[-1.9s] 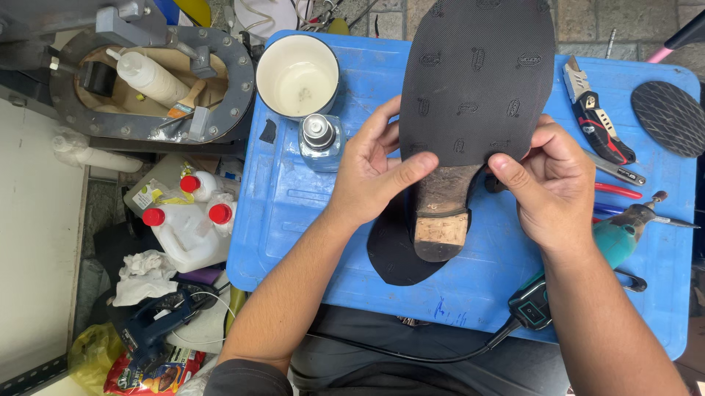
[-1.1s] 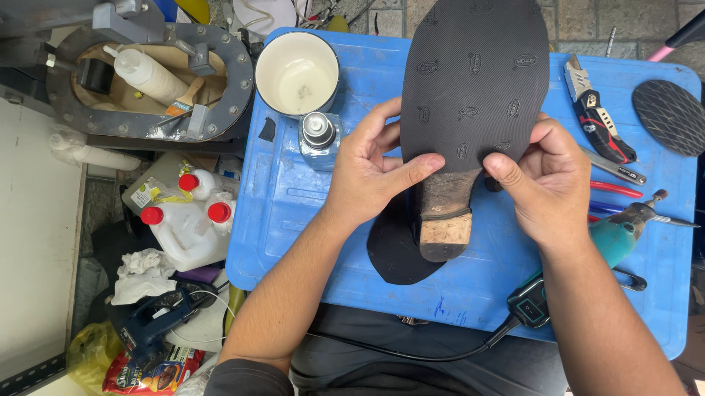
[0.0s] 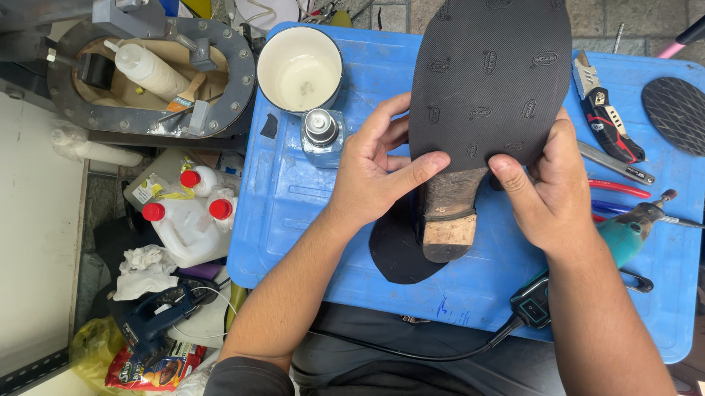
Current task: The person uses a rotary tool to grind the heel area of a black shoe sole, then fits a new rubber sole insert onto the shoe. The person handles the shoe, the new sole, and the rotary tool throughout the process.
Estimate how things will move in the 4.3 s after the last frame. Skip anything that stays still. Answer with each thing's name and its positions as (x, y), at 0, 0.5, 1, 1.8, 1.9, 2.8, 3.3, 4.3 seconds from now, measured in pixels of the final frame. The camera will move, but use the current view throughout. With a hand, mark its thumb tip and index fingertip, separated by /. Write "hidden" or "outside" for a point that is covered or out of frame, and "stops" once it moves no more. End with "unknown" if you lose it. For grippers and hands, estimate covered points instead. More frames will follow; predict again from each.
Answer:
black leather loafer: (452, 191) (443, 167) (469, 204) (483, 78) (484, 79) (486, 102) stops
black rubber half sole with logos: (491, 84) (519, 78) (621, 140) (591, 153) stops
plain black rubber half sole: (400, 243) (400, 243) (400, 243) (400, 243) (400, 243) (404, 229) (389, 221) (399, 222)
teal rotary tool: (614, 242) (614, 242) (614, 242) (599, 265) (622, 272) (613, 213) (579, 211) (581, 219)
left hand: (442, 161)/(426, 95) (458, 188)/(433, 90) (441, 237)/(472, 151) (492, 121)/(546, 89) (502, 120)/(544, 92) (381, 236)/(380, 223) (525, 305)/(500, 249) (416, 263)/(398, 186)
right hand: (493, 162)/(519, 111) (576, 138)/(564, 141) (658, 182)/(656, 184) (580, 254)/(657, 233) (601, 262)/(670, 237) (643, 196)/(592, 156) (621, 190)/(587, 160) (628, 211)/(604, 167)

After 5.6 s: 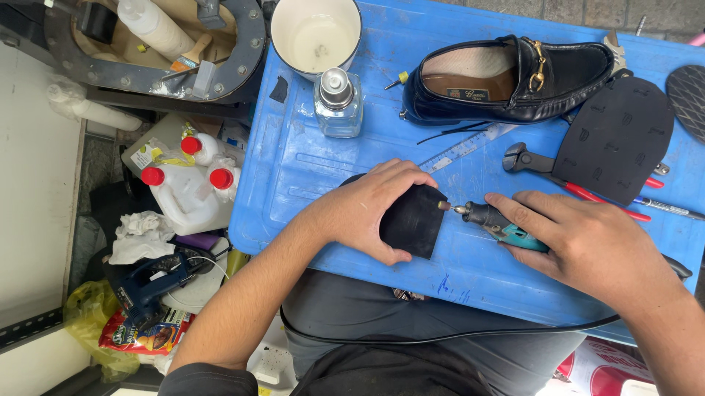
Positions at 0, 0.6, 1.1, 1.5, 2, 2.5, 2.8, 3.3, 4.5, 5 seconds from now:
teal rotary tool: (520, 234) (518, 245) (513, 242) (517, 232) (515, 234) (518, 234) (520, 232) (522, 237) (514, 248) (524, 240)
left hand: (403, 258)/(434, 190) (403, 259)/(435, 189) (401, 260)/(432, 190) (401, 260)/(432, 187) (402, 259)/(431, 188) (402, 259)/(431, 188) (401, 259)/(430, 192) (403, 259)/(434, 189) (402, 260)/(435, 180) (402, 248)/(439, 169)
right hand: (512, 253)/(490, 198) (505, 263)/(482, 207) (499, 261)/(478, 205) (502, 251)/(488, 195) (497, 253)/(485, 198) (500, 251)/(487, 196) (501, 249)/(489, 195) (506, 254)/(492, 198) (498, 266)/(478, 211) (505, 257)/(495, 201)

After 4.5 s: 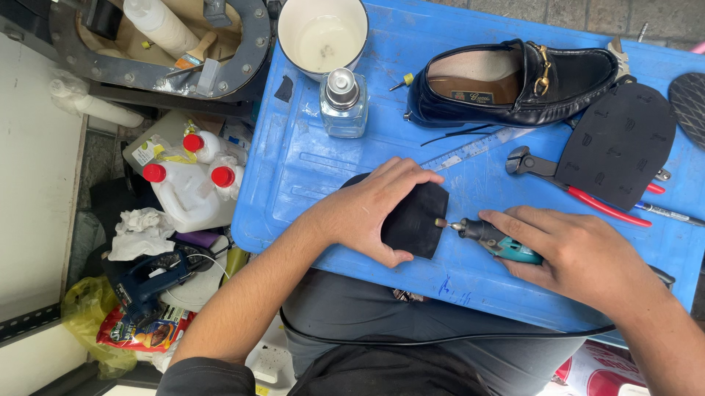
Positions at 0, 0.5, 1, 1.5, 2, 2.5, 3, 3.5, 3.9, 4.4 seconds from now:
plain black rubber half sole: (410, 217) (414, 208) (412, 207) (410, 206) (409, 204) (411, 206) (411, 206) stops
teal rotary tool: (515, 249) (524, 240) (514, 222) (511, 228) (507, 239) (500, 247) (503, 236) (504, 233) (507, 238) (503, 252)
left hand: (404, 260)/(438, 180) (403, 247)/(441, 169) (407, 245)/(439, 172) (404, 243)/(434, 173) (404, 242)/(433, 173) (404, 242)/(436, 175) (402, 244)/(436, 175) (404, 243)/(435, 172) (406, 242)/(435, 169) (413, 239)/(434, 166)
right hand: (499, 266)/(480, 212) (506, 257)/(496, 202) (506, 240)/(493, 187) (500, 245)/(488, 192) (490, 255)/(478, 203) (484, 258)/(472, 211) (489, 251)/(480, 202) (493, 246)/(484, 195) (493, 251)/(486, 197) (479, 268)/(476, 212)

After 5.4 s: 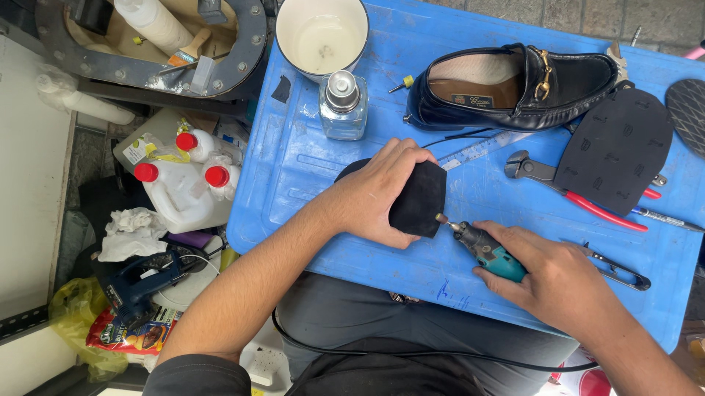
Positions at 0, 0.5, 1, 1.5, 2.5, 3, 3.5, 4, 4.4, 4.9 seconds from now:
teal rotary tool: (501, 262) (499, 267) (500, 272) (499, 272) (502, 263) (501, 276) (508, 242) (509, 242) (506, 253) (505, 242)
right hand: (475, 276)/(479, 222) (470, 286)/(477, 230) (468, 289)/(474, 232) (468, 289)/(475, 233) (475, 279)/(484, 223) (472, 294)/(475, 237) (493, 256)/(484, 198) (489, 256)/(483, 201) (482, 269)/(471, 216) (487, 258)/(481, 204)

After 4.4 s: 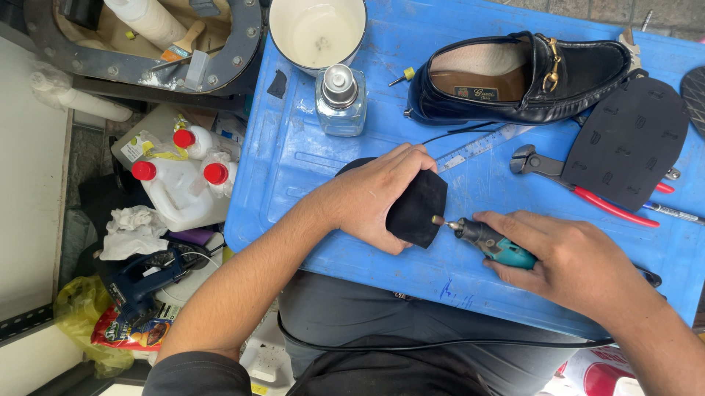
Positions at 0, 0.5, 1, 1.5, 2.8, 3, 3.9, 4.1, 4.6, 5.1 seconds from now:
teal rotary tool: (510, 252) (509, 241) (508, 249) (501, 263) (500, 271) (503, 262) (498, 278) (505, 273) (503, 263) (502, 273)
left hand: (404, 242)/(431, 173) (403, 243)/(432, 173) (405, 243)/(433, 173) (410, 243)/(433, 171) (411, 242)/(432, 166) (411, 240)/(432, 167) (413, 237)/(431, 164) (414, 237)/(430, 162) (417, 234)/(429, 160) (420, 234)/(429, 154)
right hand: (485, 269)/(473, 213) (490, 257)/(483, 201) (491, 266)/(485, 212) (480, 279)/(473, 225) (479, 290)/(475, 232) (485, 279)/(484, 226) (472, 297)/(470, 243) (479, 294)/(479, 238) (476, 281)/(484, 225) (470, 297)/(476, 237)

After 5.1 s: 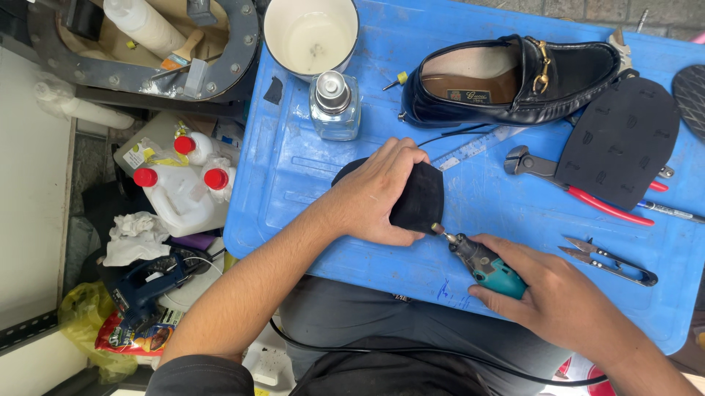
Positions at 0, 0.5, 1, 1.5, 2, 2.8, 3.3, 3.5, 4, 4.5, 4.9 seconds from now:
teal rotary tool: (498, 275) (502, 280) (522, 245) (517, 230) (514, 230) (510, 236) (508, 242) (511, 235) (505, 248) (507, 247) (503, 258)
left hand: (417, 237)/(424, 159) (418, 235)/(424, 162) (397, 238)/(428, 163) (385, 237)/(432, 173) (385, 238)/(432, 178) (387, 238)/(431, 182) stops
right hand: (466, 299)/(473, 239) (478, 309)/(475, 250) (506, 263)/(497, 205) (510, 251)/(495, 192) (508, 249)/(490, 192) (492, 254)/(480, 199) (487, 261)/(473, 207) (490, 255)/(482, 199) (480, 271)/(467, 213) (484, 269)/(480, 212) (480, 283)/(473, 222)

